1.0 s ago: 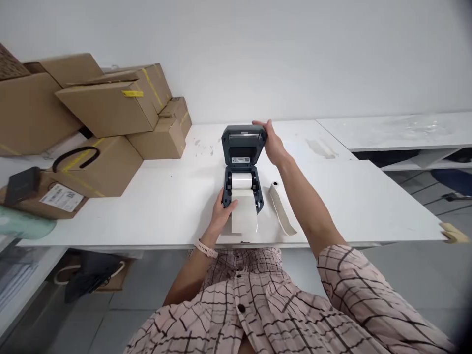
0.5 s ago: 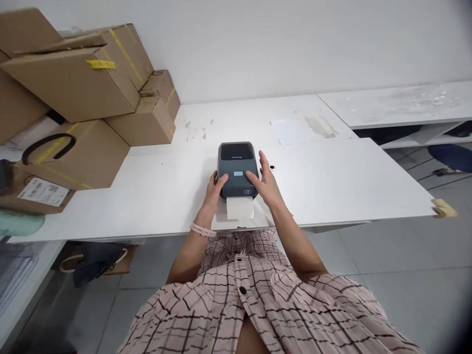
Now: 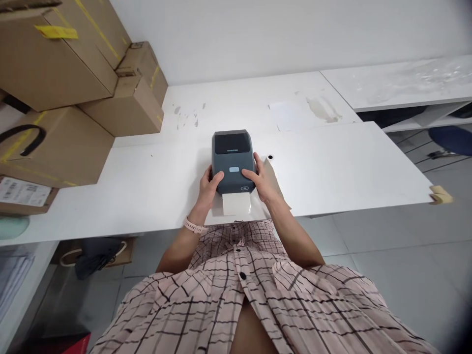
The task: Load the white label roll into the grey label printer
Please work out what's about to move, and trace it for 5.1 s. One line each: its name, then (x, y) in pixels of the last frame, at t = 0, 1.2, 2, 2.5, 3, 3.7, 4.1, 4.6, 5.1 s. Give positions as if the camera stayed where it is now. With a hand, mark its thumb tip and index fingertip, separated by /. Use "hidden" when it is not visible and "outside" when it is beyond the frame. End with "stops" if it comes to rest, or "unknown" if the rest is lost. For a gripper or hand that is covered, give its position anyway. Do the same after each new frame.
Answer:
grey label printer: (233, 162) (231, 163) (234, 159) (231, 144) stops
large white label roll: (232, 158) (232, 158) (232, 158) (232, 158) (231, 158) (258, 140) (262, 139) (256, 147) (256, 147)
left hand: (223, 170)/(219, 161) (210, 193)/(210, 192) (199, 172)/(207, 157) (218, 161)/(215, 151) (217, 164)/(216, 157) unknown
right hand: (243, 169)/(255, 152) (231, 177)/(232, 173) (262, 170)/(256, 152) (240, 85)/(251, 55) (225, 154)/(217, 132) (261, 146)/(248, 99) (257, 138)/(258, 112) (270, 151)/(269, 135) (270, 159)/(257, 147)

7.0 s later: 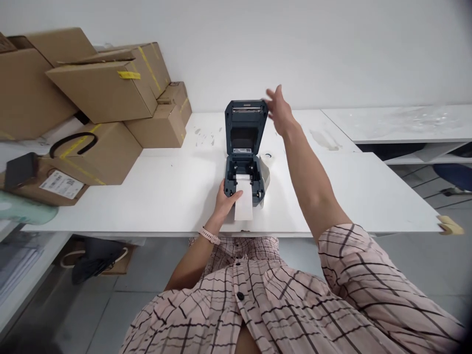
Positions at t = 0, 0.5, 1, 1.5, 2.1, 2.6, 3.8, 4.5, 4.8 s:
grey label printer: (244, 159) (244, 174) (244, 174) (243, 176) (243, 174) (245, 172) (245, 159) stops
small narrow label roll: (243, 179) hidden hidden hidden hidden hidden (245, 177) (272, 176) (292, 185)
left hand: (243, 189)/(228, 177) (230, 175)/(221, 166) (239, 181)/(233, 172) (249, 208)/(243, 218) (224, 190)/(222, 184) (218, 177)/(221, 167) (231, 174)/(219, 159) (228, 173)/(223, 161) (228, 173)/(225, 162)
right hand: (277, 87)/(261, 90) (258, 180)/(249, 172) (259, 186)/(253, 171) (259, 185)/(251, 175) (241, 193)/(242, 181) (261, 184)/(265, 164) (244, 176)/(241, 178) (276, 182)/(261, 171) (291, 191)/(285, 186)

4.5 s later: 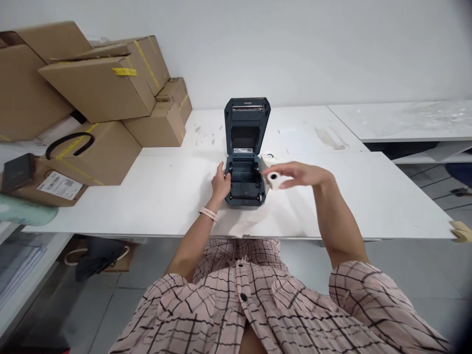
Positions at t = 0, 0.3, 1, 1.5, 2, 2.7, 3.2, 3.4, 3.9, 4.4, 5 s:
grey label printer: (245, 159) (245, 159) (244, 160) (245, 162) (245, 159) (245, 158) (244, 159) (244, 160) (245, 169) (244, 177) (244, 176)
large white label roll: (268, 159) (268, 159) (269, 161) (252, 162) (243, 174) stops
small narrow label roll: (274, 180) (295, 187) (282, 183) stops
left hand: (228, 174)/(223, 162) (228, 174)/(225, 163) (228, 175)/(226, 162) (230, 175)/(225, 163) (230, 175)/(224, 164) (230, 175)/(228, 164) (239, 188)/(228, 178) (242, 196)/(229, 182) (239, 201)/(227, 182) (233, 184)/(229, 174) (234, 199)/(223, 191)
right hand: (277, 186)/(262, 174) (294, 194)/(288, 188) (271, 169)/(266, 154) (254, 168)/(247, 154) (239, 182)/(239, 171) (236, 201)/(236, 188) (242, 203)/(237, 194) (269, 148)/(264, 141) (277, 132)/(259, 125) (256, 188)/(267, 171) (255, 189)/(267, 174)

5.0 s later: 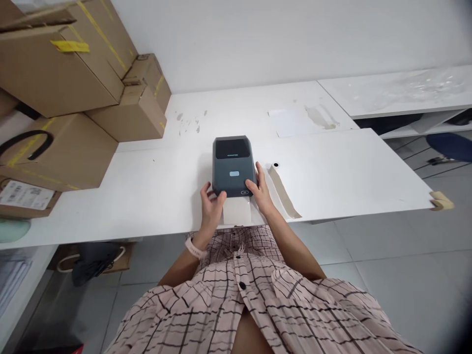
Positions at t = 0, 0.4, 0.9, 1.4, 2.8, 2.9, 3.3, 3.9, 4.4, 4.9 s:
grey label printer: (233, 167) (233, 168) (232, 166) (233, 168) (233, 147) stops
large white label roll: (231, 164) (231, 164) (231, 164) (231, 164) (231, 164) (230, 162) (233, 164) (261, 149) (257, 155) (257, 155)
small narrow label roll: (274, 169) (274, 169) (274, 169) (274, 169) (274, 169) (274, 169) (274, 169) (274, 169) (274, 169) (281, 161)
left hand: (224, 192)/(212, 184) (238, 205)/(236, 211) (210, 195)/(210, 192) (220, 188)/(211, 175) (219, 169)/(217, 162) stops
right hand: (246, 180)/(257, 162) (246, 179)/(254, 162) (235, 179)/(232, 179) (246, 192)/(253, 170) (227, 146)/(225, 123) (230, 167)/(219, 143) (235, 172)/(214, 145) (258, 150)/(256, 123) (277, 160)/(273, 148) (279, 169)/(267, 162)

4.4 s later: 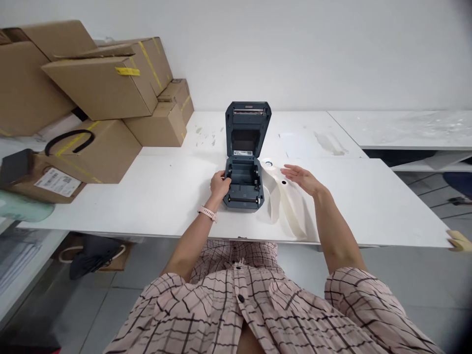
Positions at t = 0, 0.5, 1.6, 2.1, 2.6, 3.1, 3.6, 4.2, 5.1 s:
small narrow label roll: (283, 187) (288, 178) (241, 184) stops
right hand: (285, 178)/(282, 166) (287, 184)/(276, 177) (241, 202)/(235, 195) (242, 221)/(235, 199) (247, 211)/(237, 204) (248, 212)/(238, 205) (248, 212)/(241, 210) (248, 214)/(245, 209) (236, 211)/(235, 198)

